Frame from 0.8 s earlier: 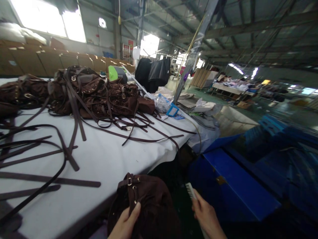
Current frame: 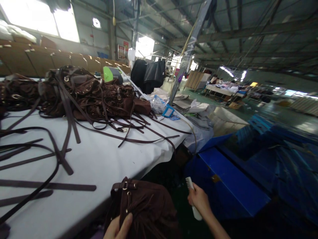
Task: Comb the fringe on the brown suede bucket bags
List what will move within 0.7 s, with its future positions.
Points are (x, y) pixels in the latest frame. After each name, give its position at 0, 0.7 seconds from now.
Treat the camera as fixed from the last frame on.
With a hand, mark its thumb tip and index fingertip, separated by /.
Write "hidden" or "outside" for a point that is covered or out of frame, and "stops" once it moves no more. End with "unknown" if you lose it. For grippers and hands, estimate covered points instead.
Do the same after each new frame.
white comb: (193, 198) (177, 176)
right hand: (188, 185)/(183, 180) (179, 180)/(175, 174)

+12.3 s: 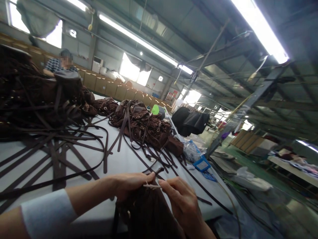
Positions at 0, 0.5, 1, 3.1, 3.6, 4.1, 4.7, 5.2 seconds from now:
brown suede fringed bucket bag: (147, 214) (146, 195) (142, 199) (139, 181) (142, 159) (136, 187) (136, 202) (139, 200)
white comb: (154, 187) (168, 190) (183, 193) hidden hidden hidden (139, 178) (142, 205)
left hand: (158, 171)/(154, 194) (147, 146)/(145, 157) (160, 157)/(153, 171) (144, 142)/(139, 152) (136, 133)/(135, 141) (148, 155)/(140, 163) (150, 153)/(145, 164) (148, 148)/(140, 157)

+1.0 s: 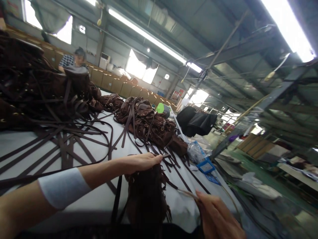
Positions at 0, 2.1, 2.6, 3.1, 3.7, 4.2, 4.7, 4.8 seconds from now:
brown suede fringed bucket bag: (146, 197) (144, 178) (146, 156) (140, 184) (140, 198) (142, 196) (140, 181) (142, 185)
white comb: (189, 195) hidden hidden hidden (143, 176) (146, 202) (160, 202) (147, 184)
left hand: (167, 156)/(158, 170) (150, 140)/(144, 150) (141, 130)/(140, 138) (153, 153)/(145, 161) (156, 152)/(149, 162) (153, 146)/(145, 155) (154, 142)/(146, 150) (156, 144)/(147, 152)
right hand: (201, 204)/(195, 189) (153, 227)/(142, 221) unknown

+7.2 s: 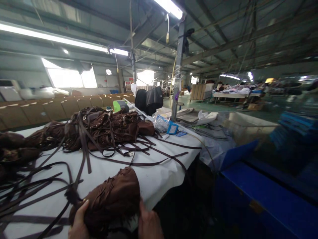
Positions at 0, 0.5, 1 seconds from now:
brown suede fringed bucket bag: (110, 201) (106, 207) (101, 214)
white comb: hidden (160, 207) (177, 216)
right hand: (146, 214)/(141, 199) (173, 227)/(161, 206) (185, 215)/(178, 211)

